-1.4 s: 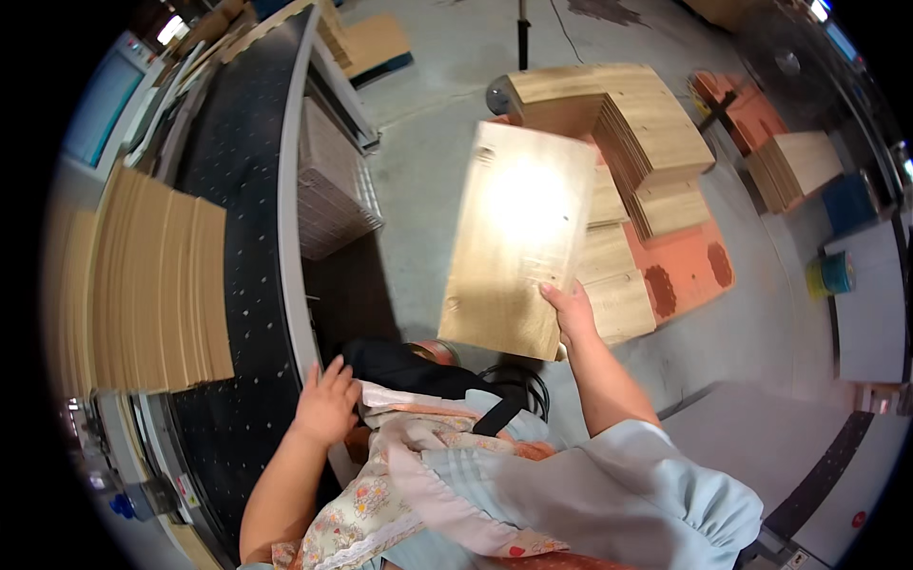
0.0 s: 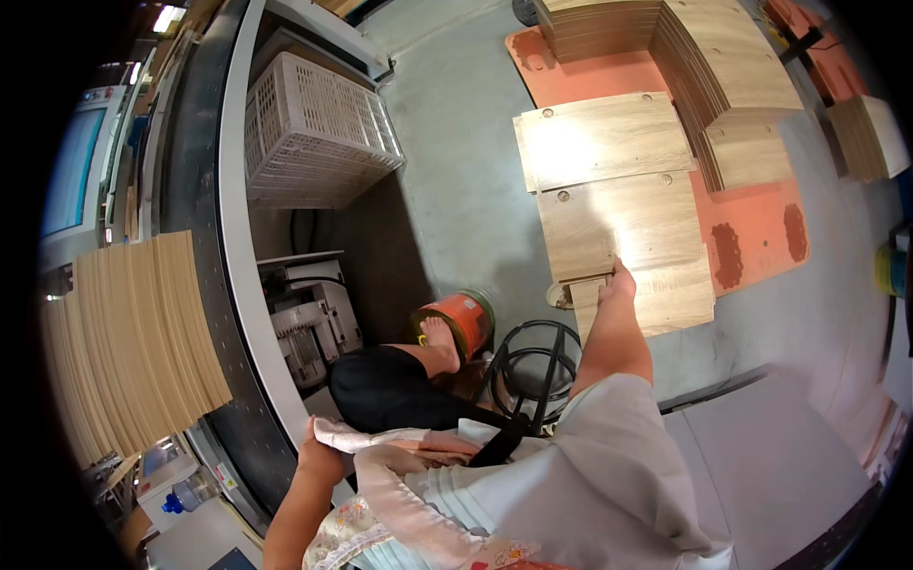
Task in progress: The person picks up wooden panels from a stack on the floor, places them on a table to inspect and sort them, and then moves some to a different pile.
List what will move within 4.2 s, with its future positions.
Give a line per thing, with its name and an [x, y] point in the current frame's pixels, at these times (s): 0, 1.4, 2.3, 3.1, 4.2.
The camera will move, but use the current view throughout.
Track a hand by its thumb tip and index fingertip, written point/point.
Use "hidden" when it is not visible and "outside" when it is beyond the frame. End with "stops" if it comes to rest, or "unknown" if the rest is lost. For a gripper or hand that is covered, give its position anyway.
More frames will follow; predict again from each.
light oak panel: hidden [115, 464] [108, 427] [146, 496] [231, 554]
left hand: [348, 453]/[350, 431] [318, 506]/[313, 506] [314, 504]/[308, 505] [312, 501]/[309, 499] outside/[259, 554]
right hand: [615, 261]/[612, 265] [167, 466]/[158, 468] [109, 396]/[98, 388] [159, 477]/[143, 451] [243, 511]/[229, 487]

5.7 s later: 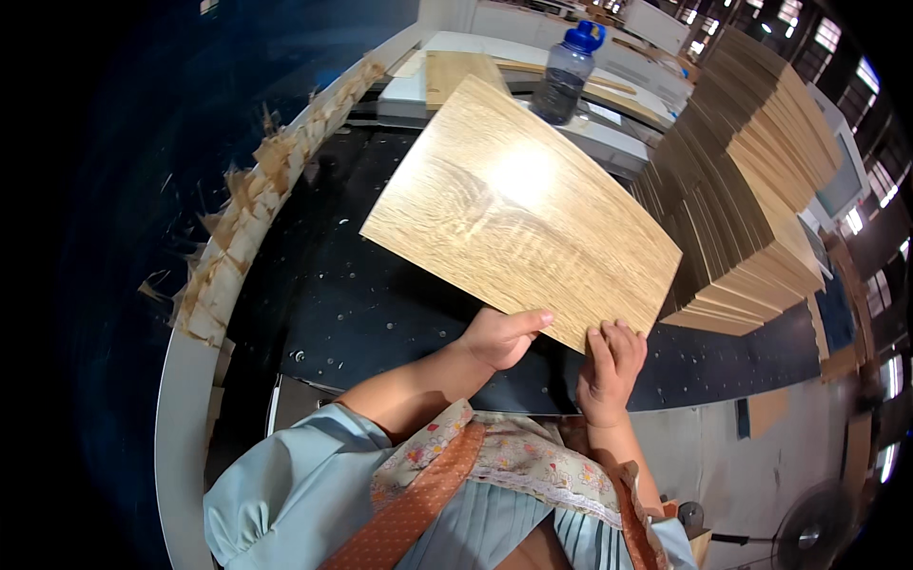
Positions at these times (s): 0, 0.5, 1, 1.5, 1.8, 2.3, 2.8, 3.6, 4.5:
light oak panel: [518, 214] [523, 216] [578, 233] [625, 265] [626, 267] [588, 255] [584, 289] [546, 195] [488, 202]
wooden panel with two round holes: hidden hidden hidden hidden hidden hidden [609, 202] hidden [531, 178]
left hand: [543, 315]/[555, 283] [544, 320]/[556, 278] [529, 329]/[547, 277] [498, 306]/[518, 262] [486, 303]/[511, 263] [465, 291]/[499, 256] [434, 232]/[469, 216] [471, 289]/[478, 247] [397, 253]/[408, 226]
right hand: [595, 361]/[591, 331] [595, 358]/[593, 327] [588, 359]/[583, 330] [534, 364]/[533, 332] [526, 365]/[524, 339] [520, 395]/[514, 370] [620, 309]/[606, 296] [498, 262]/[488, 236] [568, 229]/[583, 214]

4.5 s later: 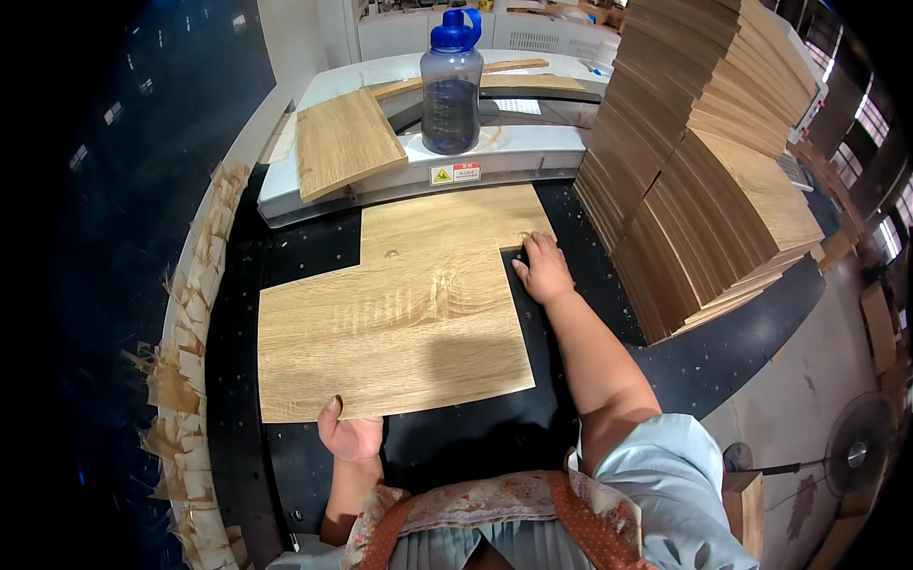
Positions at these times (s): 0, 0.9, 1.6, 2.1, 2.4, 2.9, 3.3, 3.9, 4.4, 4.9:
light oak panel: [395, 335] [380, 273] [354, 273] [302, 257] [311, 256] [325, 253] [341, 257] [341, 257] hidden hidden
wooden panel with two round holes: [454, 222] [486, 402] [482, 400] [481, 399] [479, 401] [487, 396] [514, 392] [519, 388] [527, 381] [505, 393]
left hand: [333, 402]/[333, 360] [345, 288]/[367, 288] [426, 302]/[414, 263] [392, 274]/[363, 243] unknown
right hand: [516, 264]/[527, 240] [578, 439]/[588, 420] [589, 438]/[592, 423] [596, 437]/[595, 423] [595, 437]/[594, 423] [583, 441]/[587, 425] [569, 440]/[574, 426] [553, 440]/[559, 421] [544, 436]/[550, 417] [566, 443]/[567, 426]

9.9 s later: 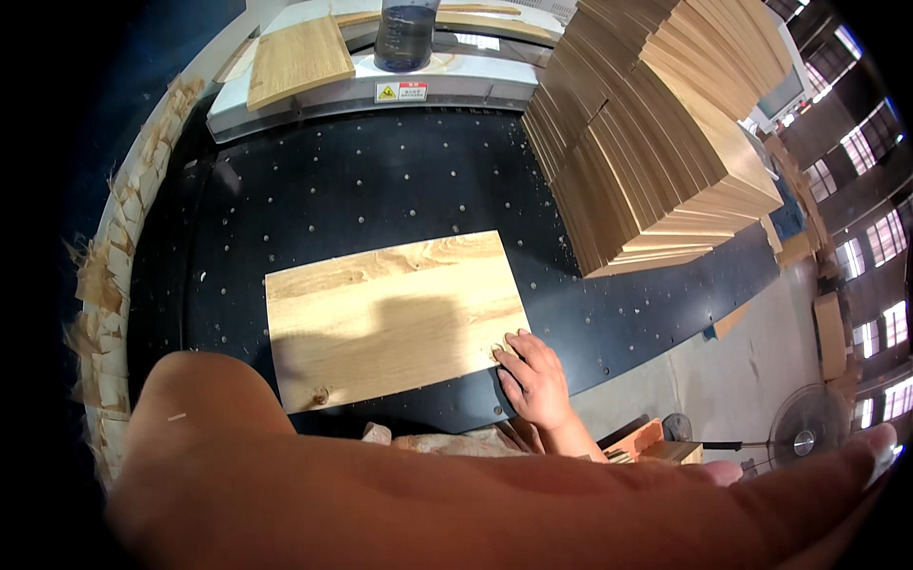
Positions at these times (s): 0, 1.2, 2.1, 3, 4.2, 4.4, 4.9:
wooden panel with two round holes: [397, 319] [397, 319] [388, 306] [395, 292] [395, 308] stops
left hand: [574, 553]/[605, 544] [99, 429]/[103, 357] [299, 336]/[274, 297] [296, 324]/[283, 301] [283, 330]/[272, 298] stops
right hand: [506, 374]/[501, 353] [507, 374]/[500, 351] [514, 355]/[522, 328] [541, 323]/[508, 288] [706, 169]/[737, 159] [729, 197]/[759, 189] [731, 201]/[759, 199]

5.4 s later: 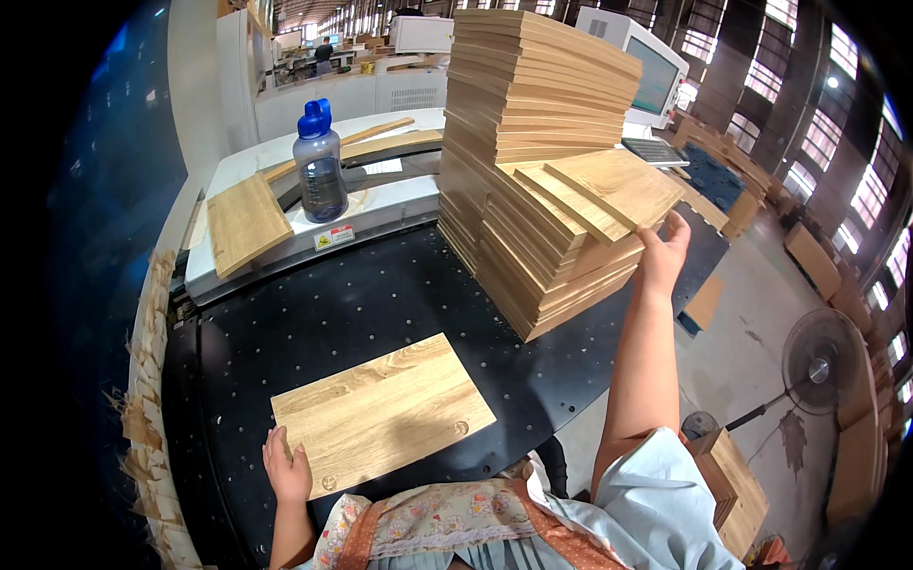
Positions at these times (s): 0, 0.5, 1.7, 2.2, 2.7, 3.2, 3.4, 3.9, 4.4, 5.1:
light oak panel: hidden hidden [269, 313] [269, 313] hidden hidden hidden [410, 258] [408, 258] [396, 433]
light oak panel: [616, 185] [614, 209] [386, 328] [377, 311] [311, 329] [281, 318] [273, 309] [275, 315] [273, 325] [299, 348]
right hand: [645, 226]/[667, 213] [651, 249]/[634, 242] [446, 401]/[426, 364] [434, 386]/[421, 346] [390, 412]/[357, 393] [471, 335]/[464, 293] [471, 322]/[467, 293] [415, 302]/[416, 279] [408, 308]/[407, 297] [475, 377]/[476, 366]

